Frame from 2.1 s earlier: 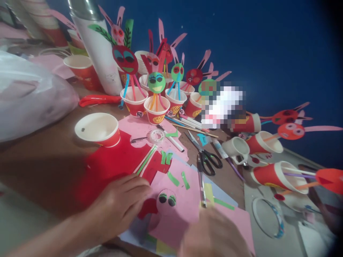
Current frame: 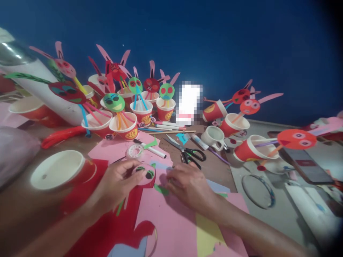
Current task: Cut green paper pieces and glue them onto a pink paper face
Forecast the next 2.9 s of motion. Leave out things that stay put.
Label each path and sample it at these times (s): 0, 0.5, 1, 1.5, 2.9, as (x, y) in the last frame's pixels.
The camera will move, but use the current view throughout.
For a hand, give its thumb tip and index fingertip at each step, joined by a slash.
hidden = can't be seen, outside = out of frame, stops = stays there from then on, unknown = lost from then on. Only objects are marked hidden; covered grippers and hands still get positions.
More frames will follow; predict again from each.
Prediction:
plain green paper strip: (161, 190) (164, 178) (171, 180) (171, 177) (174, 183)
left hand: (145, 171)/(147, 170) (142, 174)/(146, 175) (161, 202)/(162, 203) (161, 219)/(162, 204) unknown
right hand: (168, 181)/(170, 184) (173, 178)/(172, 182) (174, 188)/(174, 188) (173, 188)/(173, 186) (185, 145)/(182, 146)

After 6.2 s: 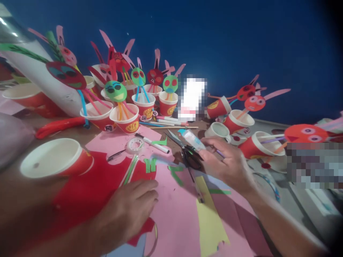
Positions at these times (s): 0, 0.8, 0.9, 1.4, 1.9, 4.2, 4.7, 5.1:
white glue tube with blue label: (193, 140) (168, 210) (167, 209) (171, 182) (173, 196) (165, 192) (166, 194) (170, 196)
right hand: (203, 151)/(200, 145) (177, 228)/(170, 201) (175, 224)/(170, 200) (181, 190)/(173, 175) (175, 205)/(166, 188) (182, 200)/(175, 188) (184, 201)/(178, 196) unknown

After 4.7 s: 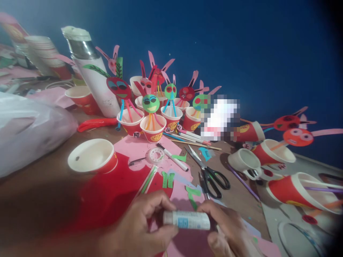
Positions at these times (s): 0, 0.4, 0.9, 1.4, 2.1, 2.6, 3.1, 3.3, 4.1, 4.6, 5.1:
white glue tube with blue label: (188, 221) (191, 224) (238, 210) (197, 207) (188, 207) (184, 208) (187, 211) (187, 216) (194, 204) (186, 208) (187, 216)
left hand: (169, 230)/(172, 222) (166, 231)/(171, 219) (165, 228)/(178, 219) (171, 241)/(177, 231) (174, 252)/(180, 230) outside/(181, 240) outside/(184, 242) outside/(180, 249) outside/(179, 240) outside/(181, 239) outside/(178, 240)

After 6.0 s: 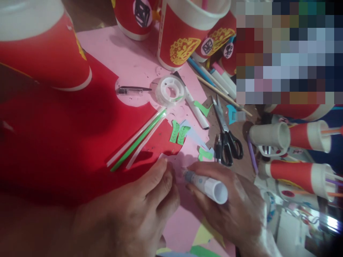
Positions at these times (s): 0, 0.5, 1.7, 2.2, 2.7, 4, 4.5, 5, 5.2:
white glue tube with blue label: (205, 185) hidden (325, 186) (287, 153) (284, 152) hidden (216, 167) (203, 155) (200, 148)
left hand: (168, 232)/(175, 195) (166, 232)/(171, 197) (170, 215)/(176, 195) (180, 190)/(178, 194) (199, 201)/(185, 199) unknown

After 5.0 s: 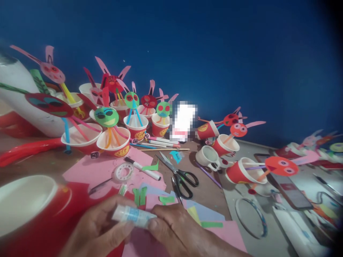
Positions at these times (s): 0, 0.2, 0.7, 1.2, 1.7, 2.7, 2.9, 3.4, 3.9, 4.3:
white glue tube with blue label: (135, 216) (137, 211) (140, 212) (135, 212) (134, 212) (142, 201) (145, 201) (144, 201) (168, 164) (185, 168)
clear glue cap: hidden hidden hidden hidden hidden (169, 174) (160, 186) (154, 193) (179, 157) hidden
left hand: (136, 216)/(134, 213) (135, 213)/(133, 219) (139, 213)/(135, 216) (137, 209)/(129, 220) (135, 208)/(129, 218) (150, 205)/(158, 189) (151, 205)/(159, 191) (150, 201)/(152, 210) (138, 195)/(144, 177) (138, 223)/(141, 211)
right hand: (149, 225)/(152, 234) (146, 229)/(154, 215) (152, 216)/(152, 213) (148, 222)/(153, 223) (144, 227)/(150, 233) (174, 169)/(165, 166) (165, 185)/(160, 179) (158, 195)/(157, 190) (182, 158)/(180, 157) (190, 152)/(188, 150)

